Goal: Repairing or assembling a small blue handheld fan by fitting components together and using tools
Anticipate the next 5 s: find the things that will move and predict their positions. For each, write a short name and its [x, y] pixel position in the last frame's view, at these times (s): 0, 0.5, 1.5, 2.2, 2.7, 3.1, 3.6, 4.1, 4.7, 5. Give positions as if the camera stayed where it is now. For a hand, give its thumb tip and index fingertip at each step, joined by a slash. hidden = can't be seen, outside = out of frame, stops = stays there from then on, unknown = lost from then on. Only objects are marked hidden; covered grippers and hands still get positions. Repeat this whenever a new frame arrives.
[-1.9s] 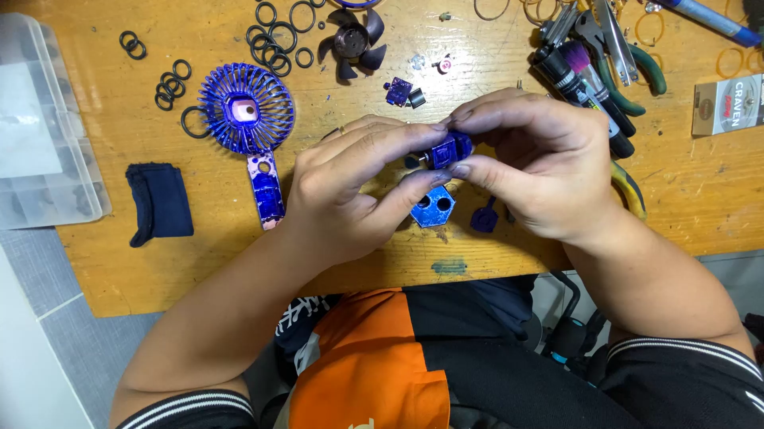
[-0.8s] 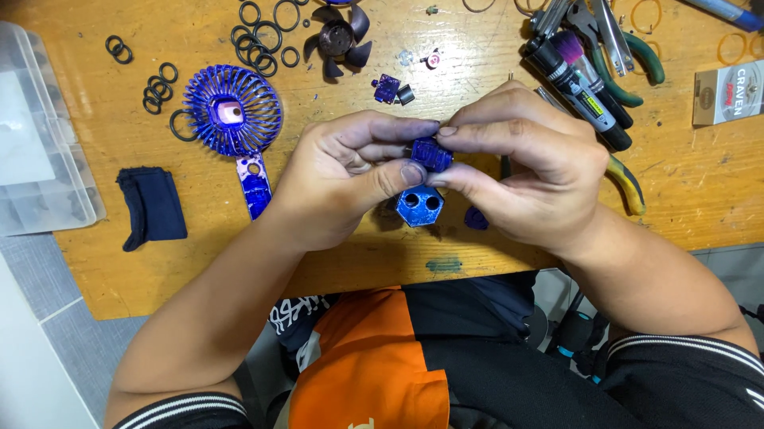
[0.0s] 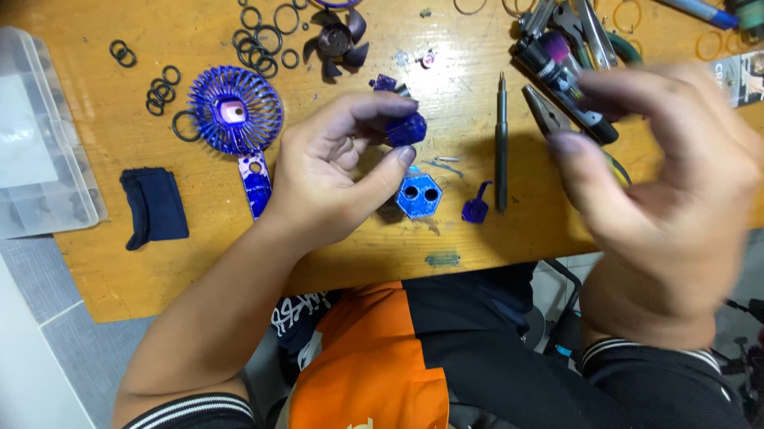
blue motor housing: [402, 131] [437, 185] [434, 190] [432, 189] [433, 190] [432, 190] [430, 190] [438, 192] stops
blue motor end cap: [413, 127] [446, 186] [443, 194] [442, 193] [443, 193] [442, 195] [439, 195] [444, 193] [440, 192] [446, 193]
yellow-handled needle-nose pliers: [561, 131] [561, 131] [469, 201] [461, 209] [458, 212] [453, 209] [446, 221] [571, 151] [549, 150] [549, 150]
dark grey precision screwdriver: [501, 149] [501, 149] [501, 149] [501, 149] [501, 149] [501, 149] [501, 149] [501, 149] [500, 149] [663, 143]
metal screwdriver bit: [501, 81] [501, 81] [501, 81] [501, 81] [501, 81] [501, 81] [501, 81] [501, 81] [507, 73] [493, 111]
left hand: [411, 155]/[407, 107] [441, 201]/[451, 176] [438, 209]/[444, 184] [438, 207]/[457, 179] [438, 209]/[452, 182] [439, 207]/[444, 182] stops
right hand: [559, 122]/[581, 80] [573, 186]/[625, 129] [497, 246]/[520, 183] [498, 241]/[522, 181] [500, 233]/[513, 183] [501, 225]/[505, 183] [498, 226]/[501, 190] [581, 189]/[587, 152] [500, 179]/[490, 157] [639, 140]/[674, 125]

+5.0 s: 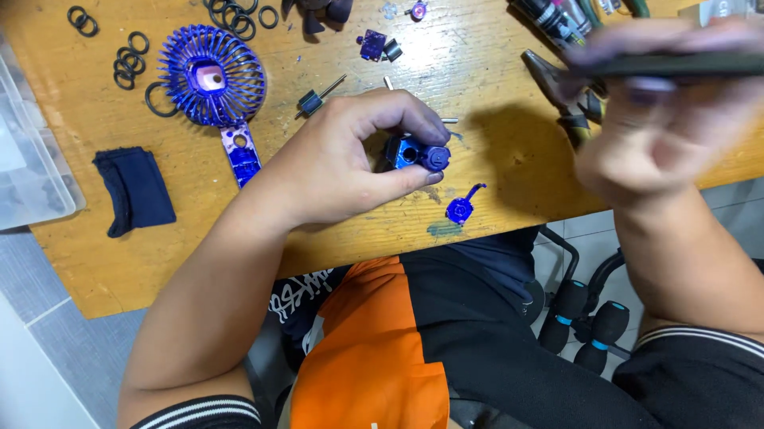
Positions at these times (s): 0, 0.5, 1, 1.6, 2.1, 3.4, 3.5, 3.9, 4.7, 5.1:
blue motor housing: [431, 157] [427, 159] [427, 160] [427, 160] [431, 165] [433, 173] [433, 172] [433, 170] [434, 169] [430, 183]
blue motor end cap: [438, 157] [433, 160] [433, 160] [433, 160] hidden hidden hidden hidden hidden [434, 193]
yellow-handled needle-nose pliers: [565, 95] [565, 95] [565, 95] [565, 95] [565, 95] [600, 77] [666, 35] [544, 102] [646, 35] [537, 96]
dark grey precision screwdriver: [674, 66] [578, 140] [564, 148] [562, 153] [524, 167] [478, 145] [471, 143] [464, 147] [430, 110] [409, 108]
metal screwdriver bit: [483, 63] [453, 163] [449, 168] [448, 167] [449, 186] hidden hidden hidden hidden hidden
left hand: [430, 176]/[435, 146] [424, 177]/[430, 148] [425, 175]/[432, 148] [428, 176]/[432, 151] [437, 199]/[452, 141] [440, 161]/[447, 150] [434, 158]/[439, 150] [431, 159]/[437, 151] [436, 161]/[440, 153] [431, 152]/[434, 139]
right hand: [639, 80]/[676, 60] [515, 163]/[523, 113] [503, 167]/[509, 118] [496, 169]/[507, 123] [477, 167]/[478, 130] [610, 156]/[675, 96] [679, 150]/outside [675, 294]/outside [673, 145]/[743, 59] [555, 153]/[597, 101]

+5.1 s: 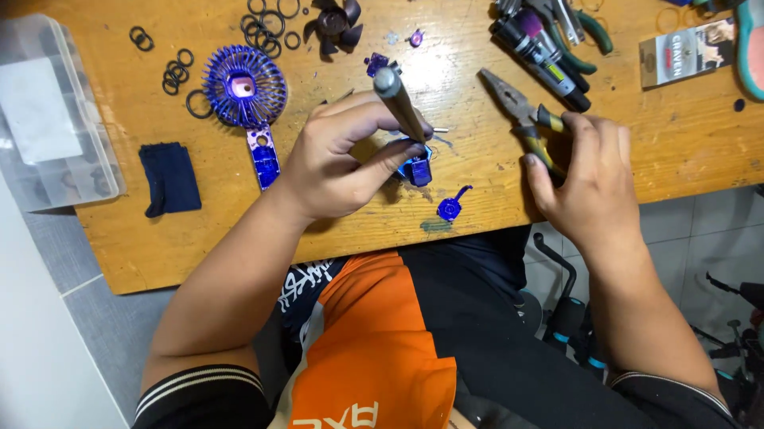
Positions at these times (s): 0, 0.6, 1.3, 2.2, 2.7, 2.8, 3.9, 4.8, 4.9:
blue motor housing: [419, 170] [414, 171] [444, 49] [408, 102] [410, 94] [406, 100] [406, 101] [396, 91] [398, 94]
blue motor end cap: [421, 179] [437, 117] [456, 38] [422, 103] [420, 96] [417, 101] [417, 99] [428, 76] [422, 81]
yellow-handled needle-nose pliers: [522, 111] [560, 115] stops
dark grey precision screwdriver: [402, 108] [401, 87] [372, 137] stops
left hand: [420, 145]/[422, 133] [355, 145]/[354, 135] [348, 125]/[346, 108] [393, 102]/[398, 98] [400, 107]/[401, 81] [401, 116]/[404, 78] [399, 112]/[407, 80] [396, 107]/[392, 70] [399, 107]/[393, 68]
right hand: [534, 159]/[567, 114] [445, 204]/[415, 169] [462, 58]/[455, 20] [423, 122]/[430, 82] [426, 118]/[428, 80] [424, 118]/[428, 81] [416, 117]/[423, 80] [433, 91]/[428, 50] [432, 100]/[422, 60]

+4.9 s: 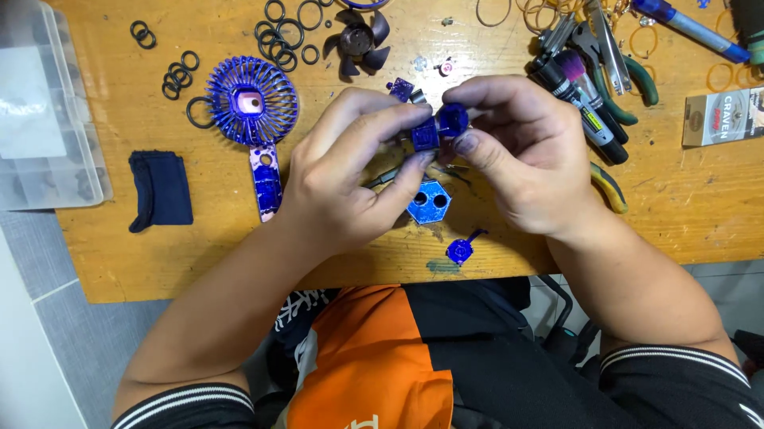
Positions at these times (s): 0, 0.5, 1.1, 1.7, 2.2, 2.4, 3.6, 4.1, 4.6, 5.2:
blue motor housing: [424, 135] [421, 134] [425, 144] [417, 138] [425, 141] [424, 136] [437, 144] [448, 169] [442, 202] [442, 198]
blue motor end cap: [451, 119] [468, 117] [451, 132] [463, 130] [449, 136] [460, 131] [454, 144] [459, 167] [449, 202] [447, 200]
yellow-handled needle-nose pliers: [597, 176] [597, 176] [597, 176] [597, 176] [597, 176] [597, 176] [597, 176] [597, 176] [597, 176] [547, 150]
dark grey precision screwdriver: [388, 176] [388, 176] [388, 176] [388, 176] [388, 176] [388, 176] [388, 176] [388, 176] [388, 176] [411, 167]
left hand: [423, 147]/[422, 107] [420, 148]/[422, 108] [426, 157]/[427, 118] [418, 157]/[420, 113] [419, 168]/[430, 120] [419, 161]/[429, 115] [427, 160]/[438, 117] [441, 192]/[440, 155] [400, 141]/[412, 118] [347, 199]/[331, 189]
right hand: [460, 143]/[453, 95] [471, 138]/[475, 88] [455, 150]/[466, 114] [477, 136]/[466, 103] [453, 152]/[457, 115] [460, 148]/[469, 105] [454, 161]/[462, 121] [451, 190]/[480, 150] [441, 214]/[454, 183] [566, 178]/[575, 160]

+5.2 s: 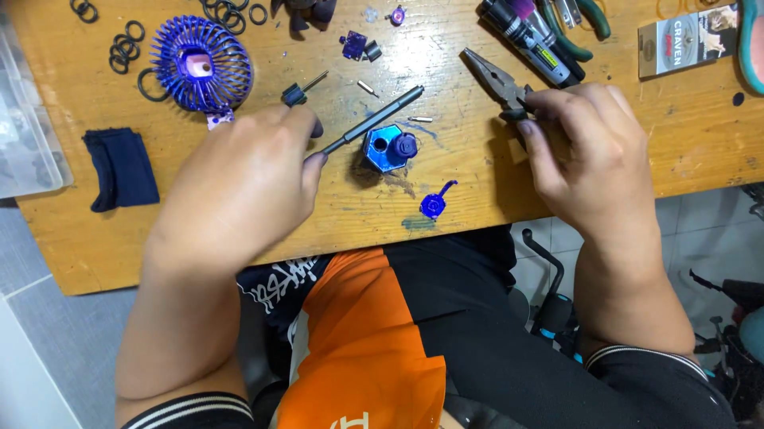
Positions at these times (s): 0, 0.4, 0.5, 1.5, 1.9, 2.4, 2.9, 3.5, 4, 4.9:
yellow-handled needle-nose pliers: [507, 93] [495, 87] [488, 84] [502, 81] [502, 81] [502, 81] [502, 81] [512, 91] [528, 98] [436, 131]
dark grey precision screwdriver: [372, 120] [365, 123] [366, 117] [500, 123] [452, 104] [452, 94] [454, 91] [447, 118] stops
metal screwdriver bit: hidden hidden hidden [372, 182] [399, 143] [403, 142] [407, 145] [413, 144] [415, 145] hidden
left hand: [314, 161]/[297, 152] [320, 158]/[317, 152] [313, 161]/[314, 148] [375, 187]/[375, 173] [401, 141]/[411, 133] [400, 138]/[412, 136] [400, 140]/[415, 137] [402, 137]/[419, 134] [403, 146]/[418, 136] [410, 141]/[417, 128]
right hand: [527, 119]/[533, 98] [484, 124]/[488, 100] [488, 115]/[487, 95] [485, 135]/[506, 137] [453, 117]/[473, 101] [449, 113]/[470, 103] [461, 116]/[474, 93] [526, 144]/[560, 95] [541, 167]/[588, 102] [464, 199]/[502, 113]

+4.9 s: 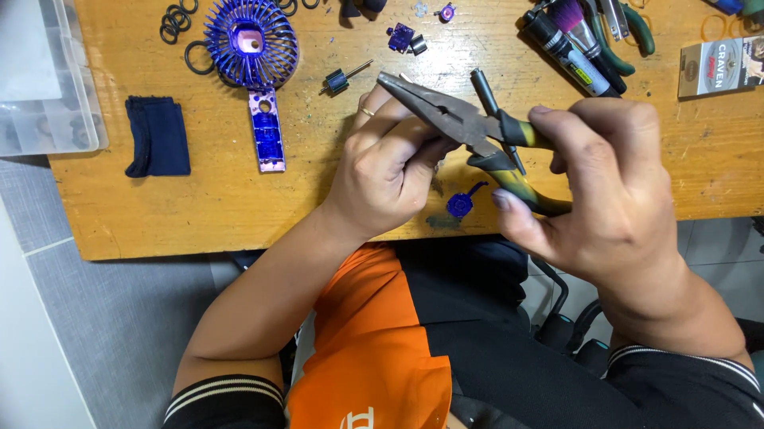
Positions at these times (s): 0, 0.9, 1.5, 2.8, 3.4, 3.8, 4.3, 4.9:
yellow-handled needle-nose pliers: [473, 126] [488, 125] [495, 116] [553, 97] [557, 102] [555, 101] [555, 101] [561, 92]
right hand: [500, 194]/[547, 110] [513, 190]/[562, 108] [522, 184]/[574, 100] [560, 148]/[600, 96] [564, 149]/[603, 101] [566, 148]/[604, 101] [564, 149]/[600, 101] [572, 148]/[616, 91]

